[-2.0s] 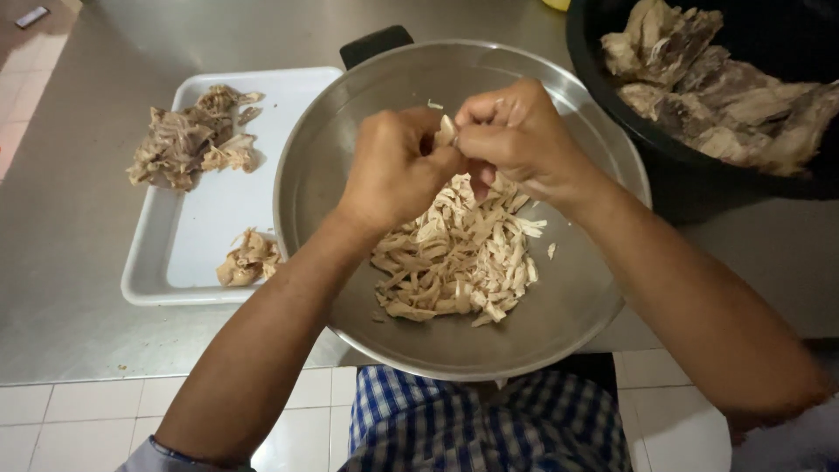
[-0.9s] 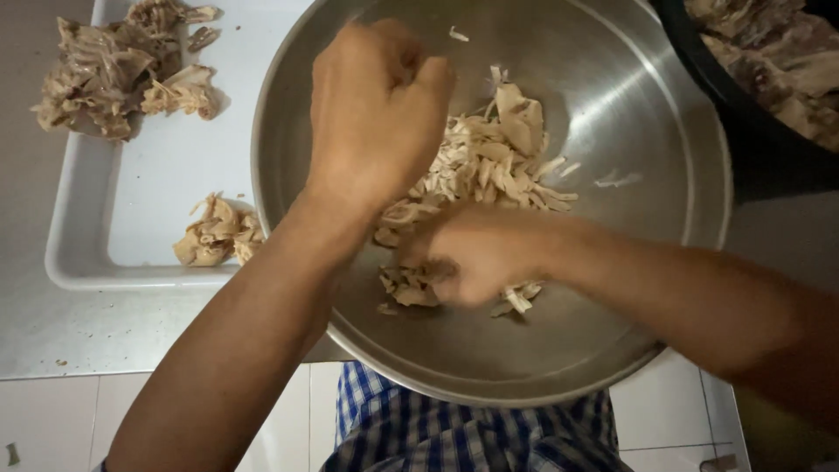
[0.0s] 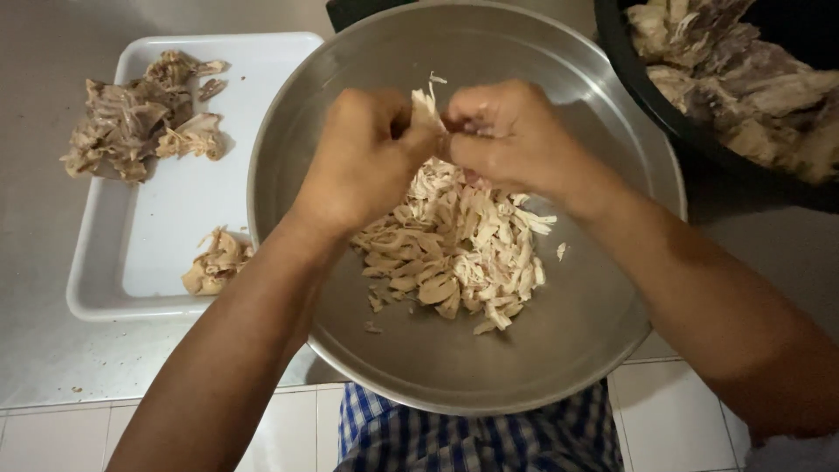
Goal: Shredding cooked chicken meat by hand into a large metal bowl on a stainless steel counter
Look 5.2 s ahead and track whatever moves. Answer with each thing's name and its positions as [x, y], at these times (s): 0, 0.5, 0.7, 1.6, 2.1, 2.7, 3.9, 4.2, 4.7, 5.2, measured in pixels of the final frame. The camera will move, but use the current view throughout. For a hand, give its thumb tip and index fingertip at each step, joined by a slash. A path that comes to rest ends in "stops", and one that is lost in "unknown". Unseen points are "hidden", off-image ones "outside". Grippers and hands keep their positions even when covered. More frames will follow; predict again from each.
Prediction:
small cooked chicken strip: [426, 115] [445, 105] [455, 86] hidden hidden hidden hidden hidden hidden hidden
small cooked chicken piece: hidden hidden hidden hidden [439, 287] [426, 252] [423, 98] [421, 98] [418, 103] [409, 82]
left hand: [429, 127]/[421, 156] [412, 118]/[407, 150] [411, 109]/[415, 144] [378, 124]/[348, 140] [392, 126]/[361, 151] [397, 124]/[365, 147] [408, 92]/[425, 78] [384, 88]/[401, 85] [406, 100]/[412, 105] [402, 83]/[399, 71]
right hand: [440, 145]/[448, 154] [461, 106]/[466, 120] [482, 88]/[506, 106] [469, 299]/[475, 288] [461, 306]/[468, 306] [420, 270]/[440, 264] [440, 116]/[438, 101] [459, 82]/[464, 67] [427, 112]/[417, 85] [444, 100]/[441, 83]

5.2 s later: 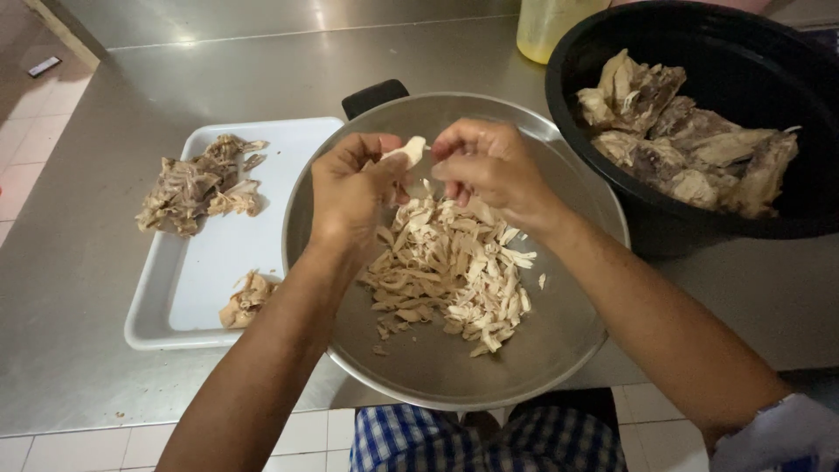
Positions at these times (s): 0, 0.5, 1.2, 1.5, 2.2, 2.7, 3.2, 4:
small cooked chicken piece: [408, 152] [420, 159] [432, 174] [435, 172] [436, 170] [387, 164] [419, 162] [432, 164]
left hand: [402, 153]/[400, 145] [427, 173]/[423, 174] [426, 183]/[425, 200] [429, 186]/[427, 199] [430, 180]/[433, 194] [384, 185]/[394, 187] [423, 180]/[421, 166] [430, 187]/[437, 187]
right hand: [434, 164]/[432, 152] [430, 172]/[426, 166] [441, 186]/[437, 184] [442, 186]/[437, 188] [443, 191]/[441, 191] [451, 178]/[430, 160] [429, 180]/[427, 177] [433, 188]/[434, 189]

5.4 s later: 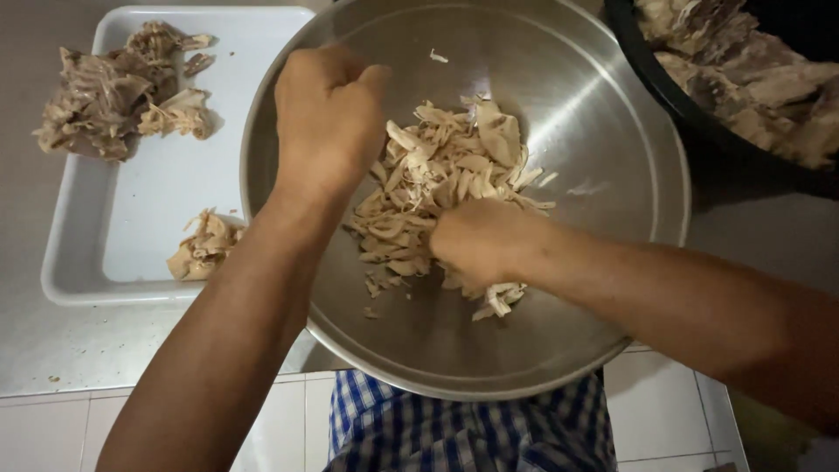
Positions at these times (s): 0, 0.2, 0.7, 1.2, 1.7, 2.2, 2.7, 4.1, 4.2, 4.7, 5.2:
pale chicken meat piece: hidden hidden [454, 100] [451, 62] [391, 36] [436, 58] [447, 60] [466, 71] [471, 82] [543, 49] hidden
left hand: [373, 81]/[338, 102] [380, 86]/[349, 107] [460, 127]/[454, 140] [450, 84]/[450, 94] [391, 61]/[394, 80] [438, 74]/[438, 100] [450, 93]/[445, 109] [471, 108]/[428, 130] [475, 116]/[445, 139] [397, 64]/[401, 74] [366, 70]/[348, 80]
right hand: [475, 274]/[484, 273] [487, 222]/[471, 215] [454, 114]/[475, 107] [455, 88]/[462, 90] [495, 83]/[482, 73] [461, 84]/[431, 68] [467, 91]/[465, 86] [468, 109]/[487, 118] [481, 120]/[470, 121] [592, 56]/[571, 94] [476, 224]/[471, 223]

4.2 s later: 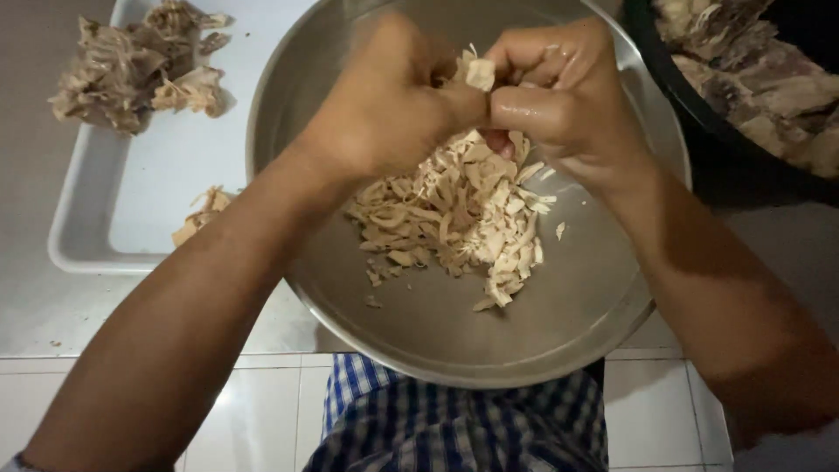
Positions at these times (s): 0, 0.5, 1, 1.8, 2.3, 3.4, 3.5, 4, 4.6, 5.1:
pale chicken meat piece: [477, 73] [550, 45] hidden hidden hidden hidden hidden hidden hidden hidden
tapered cooked chicken chunk: hidden hidden hidden hidden hidden [370, 164] [371, 195] [361, 249] [436, 277] [436, 277]
chicken breast piece: hidden hidden hidden hidden hidden hidden hidden hidden [459, 49] [484, 70]
left hand: [480, 108]/[449, 129] [407, 54]/[410, 63] [376, 58]/[358, 67] [364, 63]/[342, 84] [383, 79]/[351, 108] [376, 115]/[385, 78] [411, 147]/[433, 157] [387, 235]/[370, 243] [446, 42]/[435, 124] [486, 92]/[479, 56]
right hand: [484, 112]/[474, 112] [595, 53]/[573, 90] [476, 218]/[471, 217] [451, 103]/[430, 78] [485, 167]/[468, 131] [489, 153]/[485, 143] [487, 140]/[479, 120] [470, 203]/[471, 182] [463, 107]/[476, 77] [507, 86]/[521, 35]

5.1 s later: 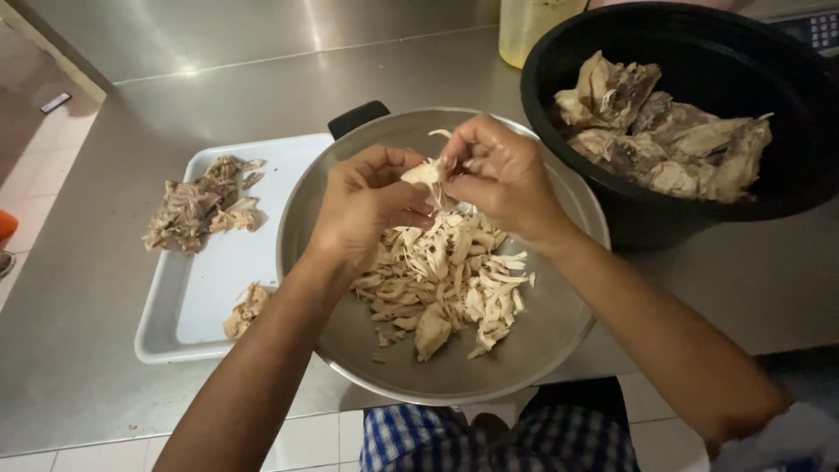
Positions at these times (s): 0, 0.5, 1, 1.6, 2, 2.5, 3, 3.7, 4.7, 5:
chicken breast piece: [426, 177] [422, 184] [425, 191] [431, 191] [407, 187] [428, 193] [433, 204] [451, 177] [457, 192] [415, 184]
left hand: [430, 190]/[424, 169] [410, 197]/[415, 157] [435, 203]/[427, 179] [426, 198]/[428, 171] [402, 196]/[409, 175] [423, 199]/[422, 191] [423, 214]/[427, 211] [400, 186]/[403, 159] [395, 185]/[406, 194] [415, 199]/[411, 163]
right hand: [443, 184]/[442, 154] [458, 185]/[444, 176] [437, 197]/[434, 193] [458, 196]/[457, 200] [484, 173]/[473, 175] [438, 209]/[426, 191] [447, 205]/[437, 200] [454, 182]/[446, 167] [455, 172]/[455, 177] [438, 207]/[427, 188]

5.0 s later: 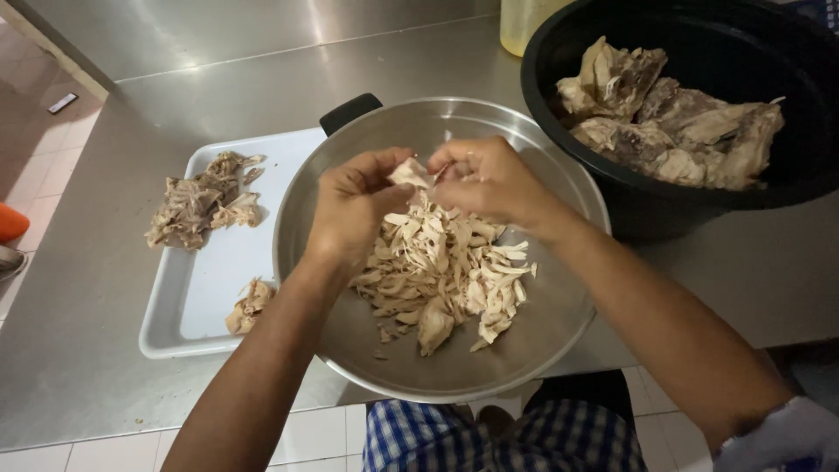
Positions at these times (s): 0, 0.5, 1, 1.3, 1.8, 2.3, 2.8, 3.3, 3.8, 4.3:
chicken breast piece: [413, 173] [429, 174] [436, 192] [412, 176] [431, 185] [430, 176] [429, 177] [423, 187] [438, 190] [427, 189]
left hand: [413, 188]/[409, 152] [426, 181]/[428, 194] [422, 198]/[426, 217] [401, 180]/[415, 189] [419, 195]/[427, 209] [417, 190]/[427, 196] [397, 176]/[408, 179] [426, 195]/[425, 188] [415, 192]/[425, 191] [422, 195]/[428, 200]
right hand: [437, 196]/[426, 177] [433, 182]/[417, 163] [451, 193]/[432, 186] [462, 160]/[458, 163] [436, 198]/[422, 186] [433, 189]/[423, 182] [445, 189]/[428, 178] [433, 203]/[431, 206] [458, 194]/[443, 202] [436, 207]/[438, 210]

